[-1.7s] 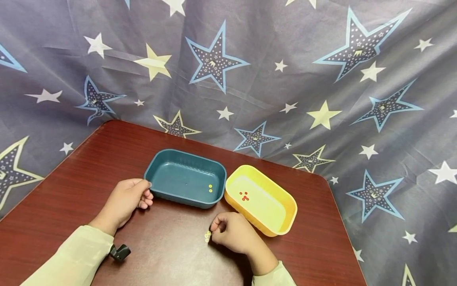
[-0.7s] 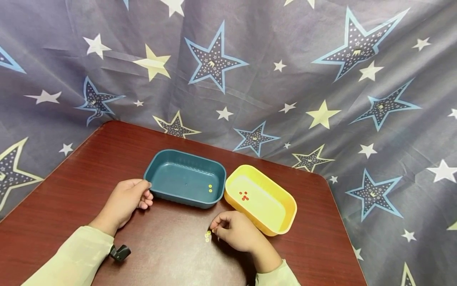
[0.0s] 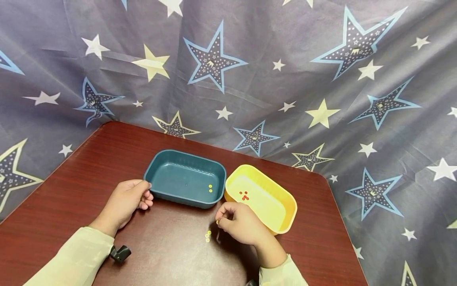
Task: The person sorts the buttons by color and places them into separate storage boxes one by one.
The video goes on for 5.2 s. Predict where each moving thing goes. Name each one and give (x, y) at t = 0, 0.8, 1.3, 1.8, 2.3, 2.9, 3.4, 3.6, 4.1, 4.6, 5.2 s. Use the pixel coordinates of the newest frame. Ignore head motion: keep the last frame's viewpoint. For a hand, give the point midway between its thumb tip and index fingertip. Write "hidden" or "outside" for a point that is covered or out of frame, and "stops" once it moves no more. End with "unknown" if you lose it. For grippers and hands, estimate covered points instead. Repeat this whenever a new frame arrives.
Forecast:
small yellow button: (218, 222) (220, 203) (221, 191) (218, 182) (212, 185) (212, 193) stops
right hand: (215, 220) (217, 200) (216, 189) (214, 179) (210, 176) (215, 184) (216, 207) (214, 216) (209, 229) (206, 234) (205, 233)

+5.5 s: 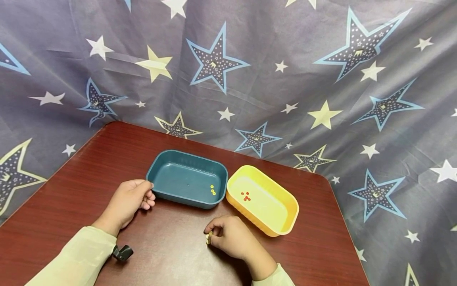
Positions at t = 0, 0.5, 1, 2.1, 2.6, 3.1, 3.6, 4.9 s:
small yellow button: (209, 237) (208, 240) (208, 241) hidden (216, 224) (221, 201) (219, 185) (212, 194)
right hand: (204, 235) (206, 238) (206, 239) (209, 233) (212, 223) (217, 200) (216, 185) (214, 179)

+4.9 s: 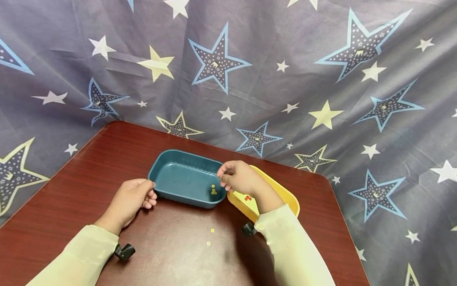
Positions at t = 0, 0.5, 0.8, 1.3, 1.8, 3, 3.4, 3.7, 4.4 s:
right hand: (215, 178) (216, 199) (213, 213) (209, 227) (209, 229) (211, 231) (210, 229) (212, 231) (214, 231)

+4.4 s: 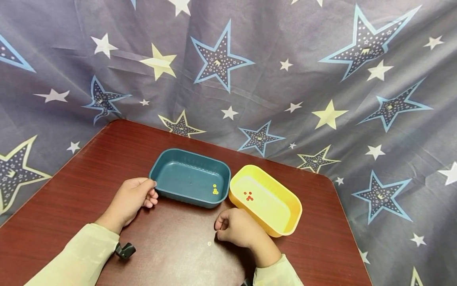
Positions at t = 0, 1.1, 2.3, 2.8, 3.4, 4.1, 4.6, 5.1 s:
small yellow button: hidden hidden (220, 220) (224, 198) (223, 181) (211, 199) stops
right hand: (215, 232) (215, 234) (217, 220) (221, 197) (220, 180) (213, 176) (216, 182) unknown

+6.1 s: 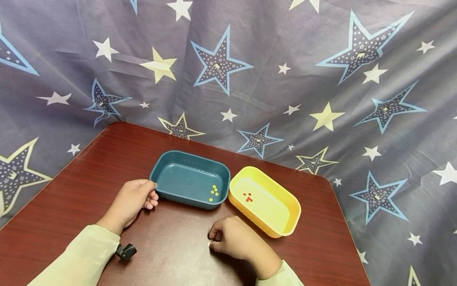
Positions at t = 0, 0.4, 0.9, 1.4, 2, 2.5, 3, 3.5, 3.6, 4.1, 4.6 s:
small yellow button: (209, 245) (208, 244) (210, 241) (211, 237) (218, 198) (218, 181) (218, 178) (218, 184) (219, 191) stops
right hand: (207, 242) (207, 243) (207, 246) (208, 235) (215, 196) (215, 179) (215, 176) (214, 177) (215, 177) (215, 179) (217, 184)

